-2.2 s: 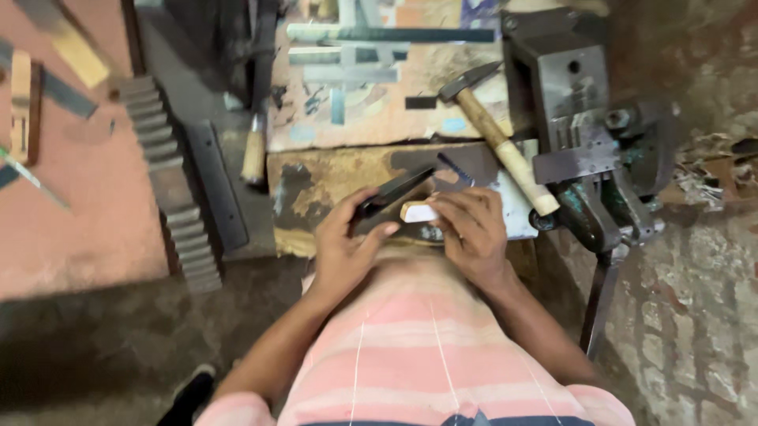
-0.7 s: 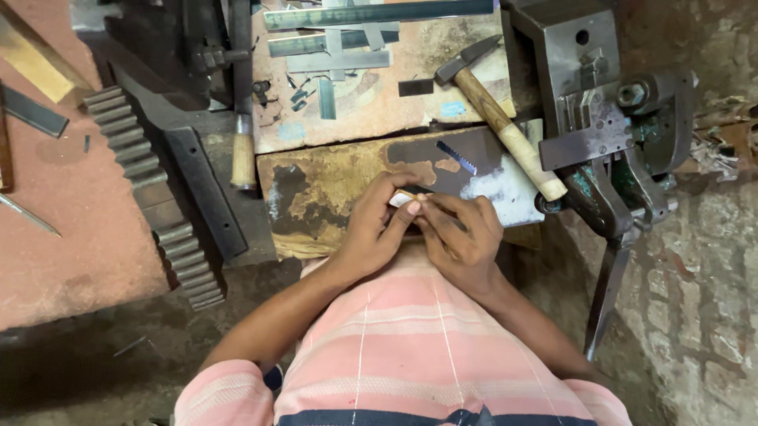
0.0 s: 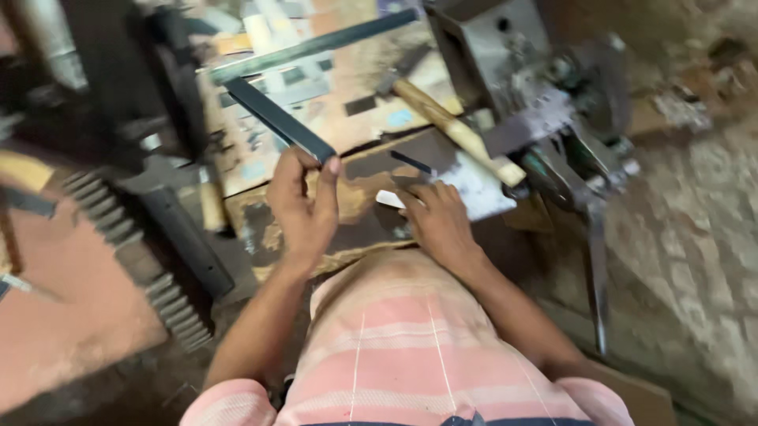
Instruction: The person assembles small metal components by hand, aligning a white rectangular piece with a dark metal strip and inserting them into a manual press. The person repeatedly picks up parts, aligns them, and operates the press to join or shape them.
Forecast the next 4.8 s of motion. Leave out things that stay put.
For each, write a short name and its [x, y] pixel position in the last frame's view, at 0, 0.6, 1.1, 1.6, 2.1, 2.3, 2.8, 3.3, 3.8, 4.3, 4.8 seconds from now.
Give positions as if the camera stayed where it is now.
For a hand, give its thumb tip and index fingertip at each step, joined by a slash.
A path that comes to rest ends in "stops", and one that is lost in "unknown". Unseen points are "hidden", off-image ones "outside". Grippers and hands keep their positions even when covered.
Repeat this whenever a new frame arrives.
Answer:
bent dark metal strip: [281, 121] [520, 10] [515, 30] [448, 76] [371, 130] [326, 204] [347, 207] [366, 207] [365, 213] [390, 208] [393, 214]
white-faced wooden block: [396, 200] [420, 215] [420, 215] [420, 215] [420, 215] [404, 207] [337, 239] [343, 236] [353, 229] [378, 227] [381, 230]
steel press lever: [597, 278] [594, 315] [598, 348] [576, 306] [601, 274] stops
left hand: [337, 161]/[323, 171] [495, 56]/[511, 37] [485, 68]/[513, 53] [486, 68]/[513, 47] [346, 164]/[340, 146] [303, 221]/[300, 210] [353, 238]/[330, 207] [353, 226]/[343, 199] [358, 220]/[351, 209] [340, 232]/[343, 211] [354, 234]/[353, 212]
right hand: [405, 218]/[399, 194] [597, 353]/[624, 364] [608, 376]/[631, 396] [586, 339]/[599, 349] [463, 231]/[476, 216] [409, 218]/[410, 194] [378, 221]/[361, 212] [385, 230]/[365, 213] [380, 238]/[369, 216] [435, 218]/[432, 194] [437, 221]/[434, 199]

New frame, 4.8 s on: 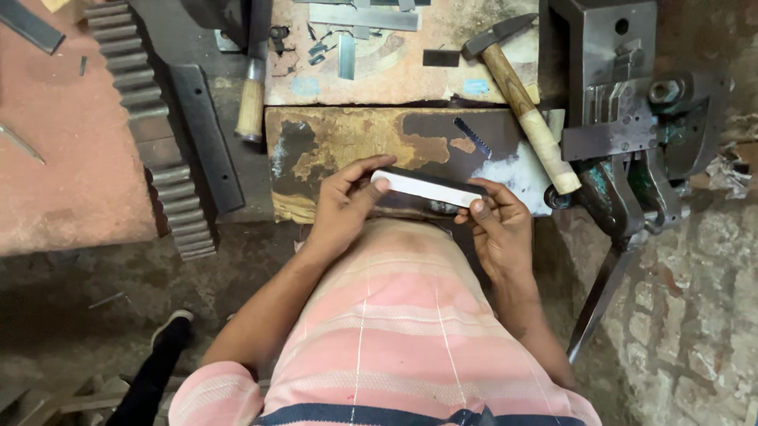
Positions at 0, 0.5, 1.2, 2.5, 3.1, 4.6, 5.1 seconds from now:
bent dark metal strip: [431, 180] [424, 179] [394, 173] [379, 88] [381, 88] [366, 129] [363, 128]
white-faced wooden block: [426, 189] [423, 187] [407, 188] [365, 101] [368, 97] hidden hidden
wooden-handled hammer: [523, 109] [523, 109] [523, 109] [456, 97] [480, 113] [531, 128] [531, 128]
small dark saw blade: [473, 136] [473, 136] [473, 136] hidden hidden [472, 121] [428, 99]
left hand: [385, 185]/[390, 162] [391, 189]/[390, 144] [392, 198]/[390, 155] [378, 100]/[384, 74] [382, 100]/[385, 68] [403, 146]/[406, 119] [405, 142]/[406, 119]
right hand: [472, 202]/[474, 181] [458, 207]/[474, 195] [418, 202]/[435, 190] [442, 99]/[441, 64] [459, 114]/[464, 79] [458, 132]/[461, 129] [415, 121]/[431, 113]

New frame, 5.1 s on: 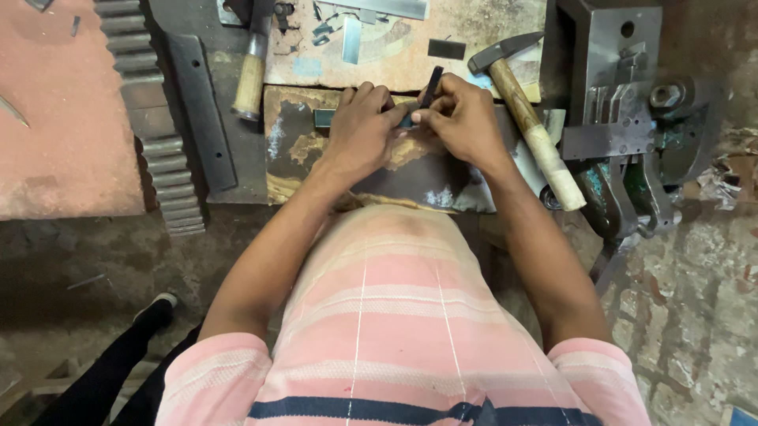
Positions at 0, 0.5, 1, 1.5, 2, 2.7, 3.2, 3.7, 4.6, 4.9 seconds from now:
bent dark metal strip: [362, 118] [361, 119] [362, 120] [438, 154] [423, 165] [502, 117] [610, 53] [591, 61] [581, 46] [604, 39]
white-faced wooden block: hidden hidden hidden [452, 163] [448, 160] [546, 100] [612, 60] [590, 68] [576, 49] [596, 47]
small dark saw blade: [430, 92] [427, 98] [461, 136] [481, 148] stops
steel press lever: [608, 272] [608, 272] [608, 272] [608, 272] [608, 272] [608, 272] [568, 366] [554, 349] [535, 330] [545, 324]
left hand: [405, 135]/[406, 112] [403, 135]/[404, 111] [398, 134]/[405, 107] [446, 171]/[450, 137] [438, 177]/[430, 153] [514, 130]/[511, 114] [600, 83]/[608, 76] [577, 86]/[576, 87] [576, 80]/[582, 83] [606, 78]/[618, 74]
right hand: [416, 114]/[432, 107] [417, 109]/[432, 98] [447, 155]/[466, 137] [455, 166]/[452, 146] [455, 165]/[437, 150] [553, 245]/[578, 242] [548, 402]/[567, 416] [527, 371]/[546, 381] [522, 361]/[535, 372] [528, 343]/[541, 353]

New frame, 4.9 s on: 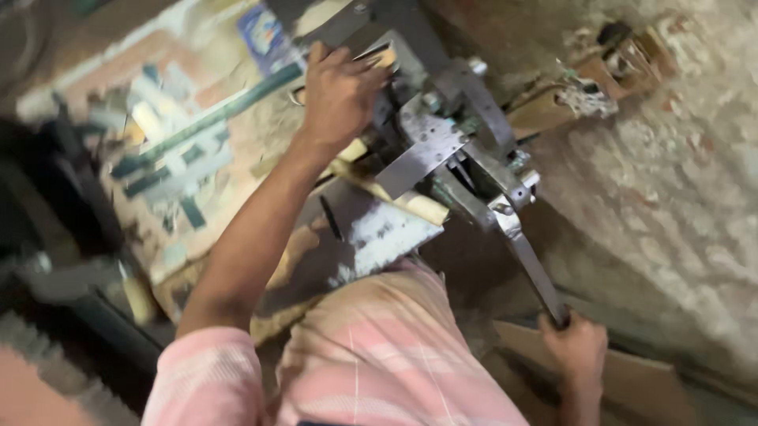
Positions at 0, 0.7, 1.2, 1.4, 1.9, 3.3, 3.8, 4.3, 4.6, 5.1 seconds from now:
bent dark metal strip: [349, 62] [257, 249] [105, 337] [50, 380] [66, 347] [135, 331] [276, 222] [360, 206] [384, 163] outside
white-faced wooden block: [349, 71] [275, 267] [117, 341] [58, 376] [79, 352] [145, 328] [286, 236] [381, 223] [397, 155] outside
wooden-handled hammer: [373, 187] [373, 187] [373, 187] [360, 123] [222, 233] [373, 95] stops
steel press lever: [539, 282] hidden hidden hidden hidden [566, 214] [566, 214] [566, 214] [566, 214] [559, 230]
left hand: [380, 83]/[386, 74] [243, 281]/[229, 257] [139, 349]/[95, 339] [72, 381]/[31, 374] [77, 356]/[68, 347] [140, 341]/[121, 300] [275, 268]/[251, 227] [365, 227]/[355, 206] [387, 183]/[387, 164] [399, 10]/outside
right hand: [541, 305]/[562, 306] [281, 227]/[277, 201] [230, 191]/[224, 164] [307, 102]/[323, 77] [205, 252]/[192, 238] [247, 227]/[241, 211] [297, 226]/[296, 218] [397, 191]/[381, 182] [442, 178]/[428, 156] [552, 243]/[575, 250]

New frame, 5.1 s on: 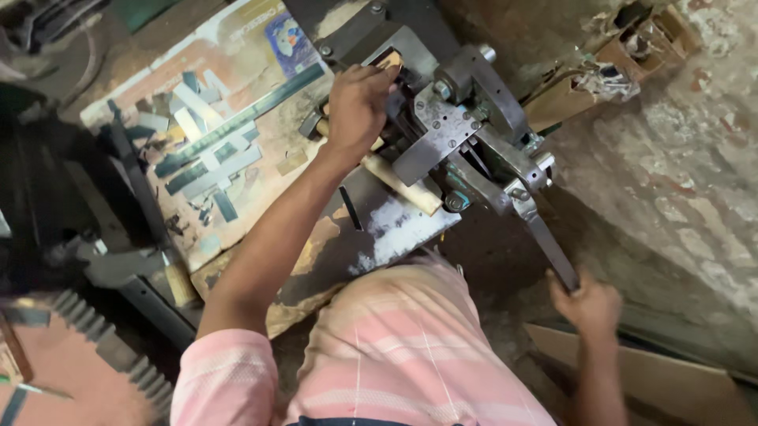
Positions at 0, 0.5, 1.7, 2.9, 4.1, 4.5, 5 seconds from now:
bent dark metal strip: [374, 58] [351, 58] [385, 49] [250, 296] [117, 385] [106, 388] [243, 249]
white-faced wooden block: [384, 63] [352, 67] [385, 53] [275, 287] [128, 387] [178, 321] [237, 242]
wooden-handled hammer: [371, 162] [371, 162] [371, 162] [371, 162] [145, 352] [192, 303] [274, 282]
steel press lever: [557, 258] [570, 284] [592, 306] hidden hidden hidden hidden
left hand: [378, 90]/[395, 68] [381, 76]/[382, 74] [376, 77]/[390, 73] [266, 314]/[235, 275] [123, 388]/[100, 378] [129, 394]/[93, 388] [242, 260]/[228, 252]
right hand: [551, 270]/[574, 275] [583, 306]/[615, 312] [599, 327]/[631, 336] [287, 264]/[282, 244] [137, 358]/[114, 345] [189, 321]/[197, 311] [256, 282]/[267, 270]

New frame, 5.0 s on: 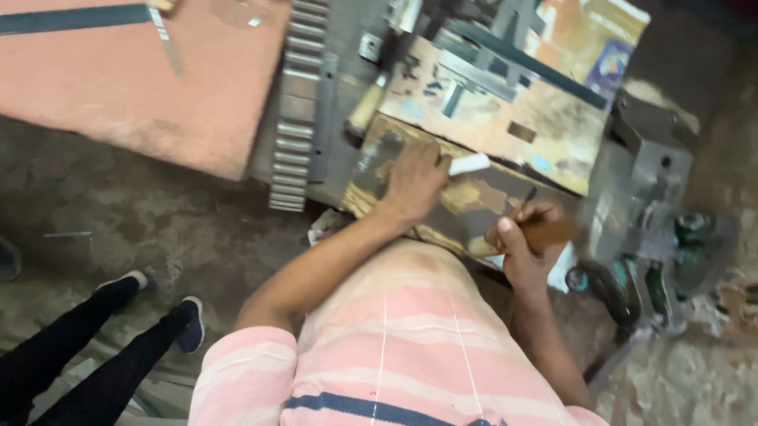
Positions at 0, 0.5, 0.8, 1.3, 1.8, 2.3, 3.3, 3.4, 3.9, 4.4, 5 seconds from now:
bent dark metal strip: [456, 173] [459, 169] [462, 167] [464, 209] [460, 217] [440, 202] [474, 220] [477, 225] [474, 227] [495, 252] [493, 302]
white-faced wooden block: [462, 164] [461, 165] [462, 163] [466, 205] [462, 213] [442, 198] [476, 217] [479, 221] [475, 224] [494, 255] [492, 292]
wooden-handled hammer: [521, 237] [492, 232] [483, 223] [574, 272] [582, 269] stops
small dark saw blade: [528, 198] [528, 198] [528, 198] [528, 198] [529, 224] [529, 221] stops
left hand: [440, 175]/[444, 160] [436, 183]/[433, 173] [439, 188]/[436, 174] [439, 204]/[453, 187] [439, 215]/[452, 182] [438, 211]/[444, 187] [465, 226]/[470, 202] [471, 225]/[473, 209] [466, 228]/[470, 202] [493, 258]/[494, 227] [491, 300]/[509, 267]
right hand: [503, 219]/[513, 221] [482, 236]/[478, 240] [473, 232]/[479, 244] [559, 252]/[579, 247] [536, 229]/[542, 223] [462, 213]/[457, 198] [532, 243]/[535, 219] [505, 252]/[517, 226] [485, 244]/[500, 238] [518, 281]/[529, 270] [526, 309]/[541, 293]

